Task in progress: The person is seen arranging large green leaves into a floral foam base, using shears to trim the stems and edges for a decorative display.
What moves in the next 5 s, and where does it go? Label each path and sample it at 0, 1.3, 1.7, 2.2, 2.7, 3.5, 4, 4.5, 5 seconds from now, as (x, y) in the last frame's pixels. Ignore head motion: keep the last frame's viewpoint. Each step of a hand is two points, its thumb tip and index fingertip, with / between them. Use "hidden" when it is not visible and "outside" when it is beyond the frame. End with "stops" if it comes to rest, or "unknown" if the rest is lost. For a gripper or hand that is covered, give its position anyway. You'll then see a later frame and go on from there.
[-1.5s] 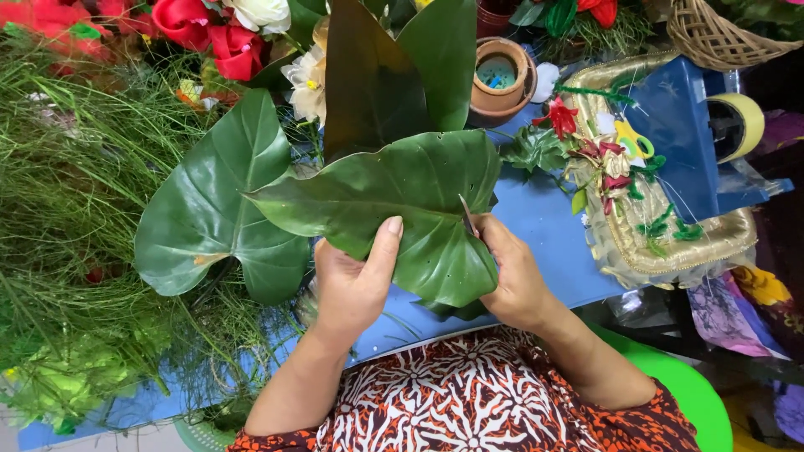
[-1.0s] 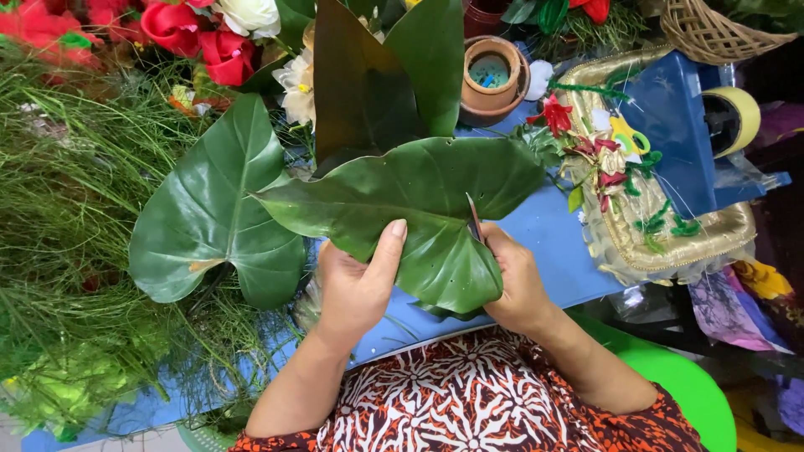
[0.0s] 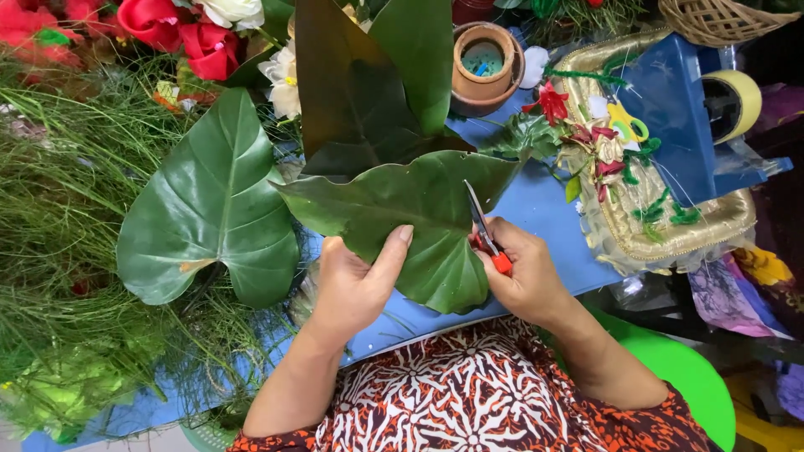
glossy green leaf with pale brownish underside: (397, 218) (413, 237) (420, 242) (405, 219) (388, 221) (414, 240) (332, 160) (300, 157) (315, 180)
red-handled shears: (485, 235) (501, 236) (506, 240) (539, 242) (501, 226) (454, 219) (478, 252) (451, 282) (436, 249)
left hand: (401, 240)/(409, 236) (408, 249)/(417, 255) (419, 251)/(425, 260) (405, 225)/(415, 216) (397, 233)/(403, 210) (429, 259)/(419, 202) (331, 204)/(299, 171) (317, 212)/(271, 172) (364, 226)/(320, 192)
right hand: (477, 246)/(473, 244) (489, 255)/(491, 245) (490, 258)/(496, 246) (504, 261)/(499, 227) (469, 240)/(472, 209) (434, 257)/(429, 242) (464, 280)/(443, 250) (449, 317)/(427, 295) (415, 282)/(399, 254)

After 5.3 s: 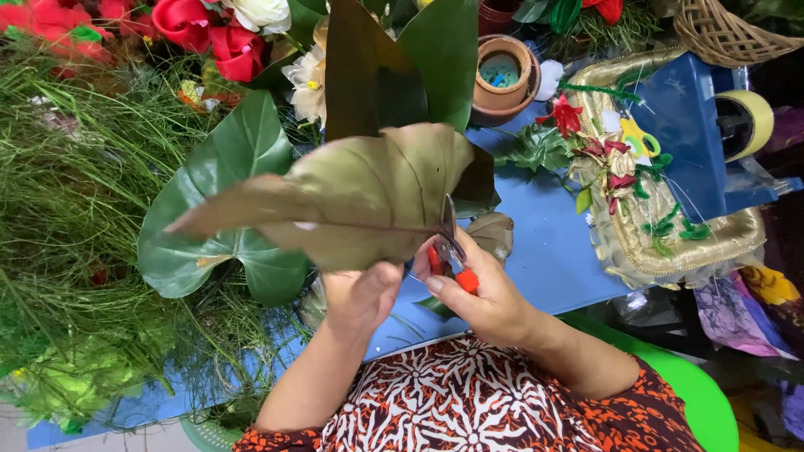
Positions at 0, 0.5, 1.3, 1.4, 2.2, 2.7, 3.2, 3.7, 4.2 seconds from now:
glossy green leaf with pale brownish underside: (345, 201) (354, 193) (360, 186) (364, 186) (386, 189) (403, 192) (418, 186) (433, 183) (450, 180)
red-handled shears: (451, 251) (447, 251) (453, 246) (455, 245) (473, 243) (485, 237) (498, 232) (506, 232) (517, 231)
left hand: (411, 264)/(371, 194) (425, 230)/(413, 205) (420, 217)/(400, 189) (421, 217)/(403, 189) (442, 227)/(438, 210) (456, 233)/(454, 217) (461, 243)/(457, 222) (467, 243)/(464, 220) (472, 242)/(472, 224)
right hand: (431, 277)/(418, 256) (429, 276)/(420, 265) (438, 263)/(427, 252) (441, 263)/(430, 254) (454, 259)/(444, 253) (461, 249)/(459, 256) (478, 249)/(468, 238) (486, 245)/(483, 254) (498, 242)/(490, 254)

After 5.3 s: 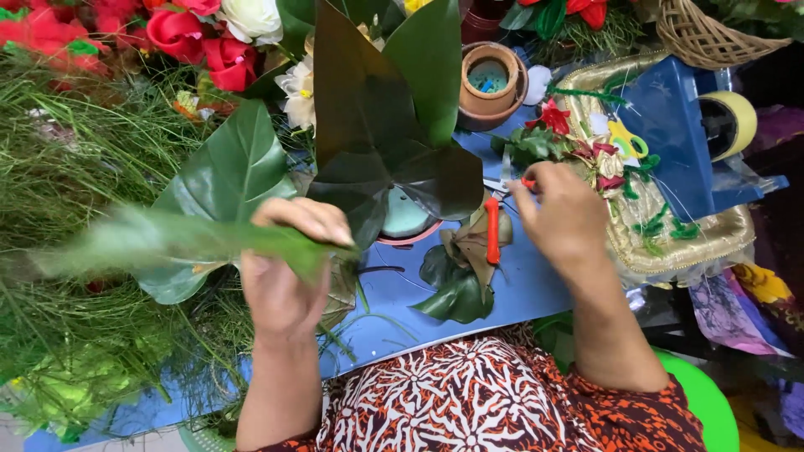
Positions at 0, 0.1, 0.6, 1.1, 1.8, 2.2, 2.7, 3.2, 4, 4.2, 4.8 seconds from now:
glossy green leaf with pale brownish underside: (201, 244) (299, 329) (375, 324) (393, 233) (342, 290) (168, 262) (156, 111) (267, 109) (287, 116) (287, 116) (279, 125)
red-handled shears: (502, 191) (493, 159) stops
left hand: (304, 246)/(323, 240) (332, 278)/(366, 277) (439, 311)/(441, 297) (462, 320)/(446, 286) (405, 276)/(406, 269) (294, 238)/(279, 238) (240, 119)/(217, 115) (324, 141)/(313, 128) (342, 164)/(336, 142) (354, 169)/(346, 144) (357, 166)/(347, 143)
right hand: (508, 188)/(525, 178) (508, 200)/(510, 200) (441, 312)/(441, 295) (442, 286)/(436, 275) (406, 289)/(406, 288) (466, 213)/(462, 204) (485, 118)/(478, 112) (485, 131)/(457, 138) (469, 161)/(449, 152) (460, 216)/(442, 174) (431, 247)/(421, 208)

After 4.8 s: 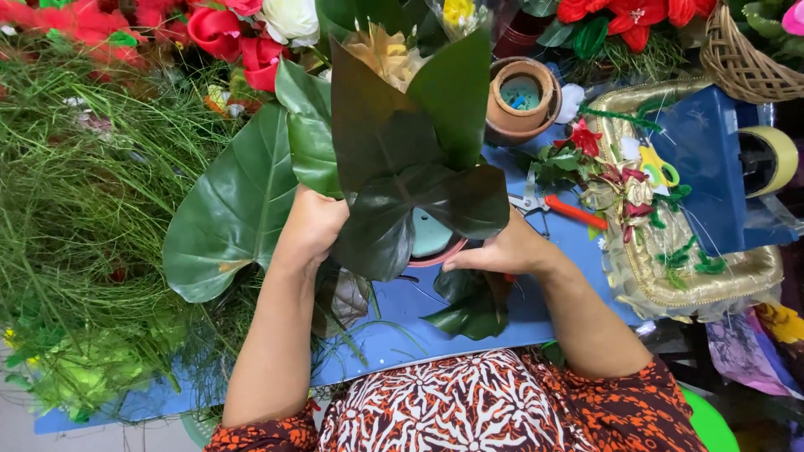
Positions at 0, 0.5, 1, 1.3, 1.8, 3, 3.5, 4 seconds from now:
glossy green leaf with pale brownish underside: (309, 131) (299, 146) (298, 149) (302, 154) (303, 157) (323, 149) (325, 152) (327, 153)
left hand: (383, 178)/(374, 153) (354, 205)/(347, 188) (341, 210)/(333, 196) (338, 213)/(329, 200) (334, 216)/(325, 205) (332, 208)/(320, 204) (328, 206)/(315, 205) (327, 208)/(313, 209)
right hand: (450, 263)/(443, 223) (442, 260)/(436, 212) (448, 265)/(438, 218) (456, 257)/(444, 216) (450, 259)/(448, 233) (447, 139)/(457, 145) (451, 139)/(454, 144) (454, 142)/(456, 147)

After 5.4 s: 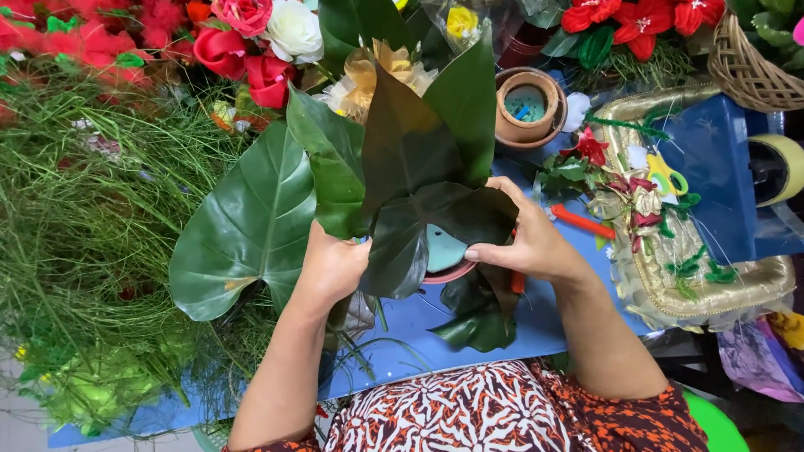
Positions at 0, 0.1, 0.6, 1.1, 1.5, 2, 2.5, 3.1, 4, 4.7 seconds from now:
glossy green leaf with pale brownish underside: (333, 163) (335, 161) (328, 165) (327, 168) (327, 169) (330, 173) (330, 167) (319, 169) (311, 167) (298, 177)
left hand: (327, 223)/(313, 231) (328, 224)/(314, 233) (330, 225)/(316, 235) (330, 222)/(317, 234) (327, 223)/(314, 237) (324, 223)/(311, 239) (320, 226)/(307, 245) (324, 224)/(311, 245) (333, 224)/(320, 248) (337, 225)/(324, 251)
right hand: (471, 258)/(473, 205) (467, 257)/(476, 195) (455, 252)/(479, 193) (450, 255)/(482, 195) (449, 255)/(480, 196) (450, 252)/(481, 196) (449, 252)/(483, 196) (450, 253)/(483, 201) (451, 253)/(484, 204) (499, 261)/(520, 193)

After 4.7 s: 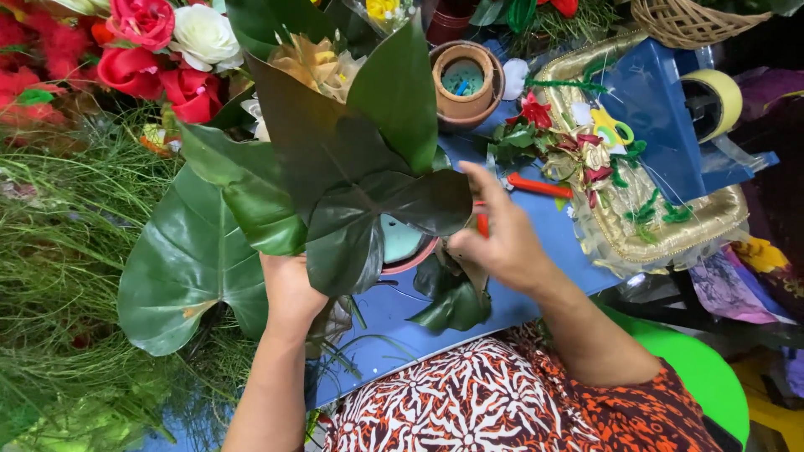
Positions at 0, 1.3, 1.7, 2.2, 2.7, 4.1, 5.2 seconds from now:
glossy green leaf with pale brownish underside: (249, 188) (189, 206) (184, 201) (233, 173) (238, 199) stops
thin floral wire: hidden (642, 158) (644, 149) (677, 161) (616, 267) (554, 190) (579, 156)
left hand: (300, 230)/(292, 258) (289, 220)/(254, 204) (279, 216)/(244, 204) (274, 216)/(242, 213) (349, 288)/(360, 269) (476, 282)/(498, 248) (489, 283)/(512, 257)
right hand: (451, 237)/(464, 166) (666, 180)/(657, 183) (662, 152)/(656, 150) (713, 182)/(706, 176) (667, 255)/(637, 259) (585, 160)/(580, 170) (571, 168)/(574, 168)

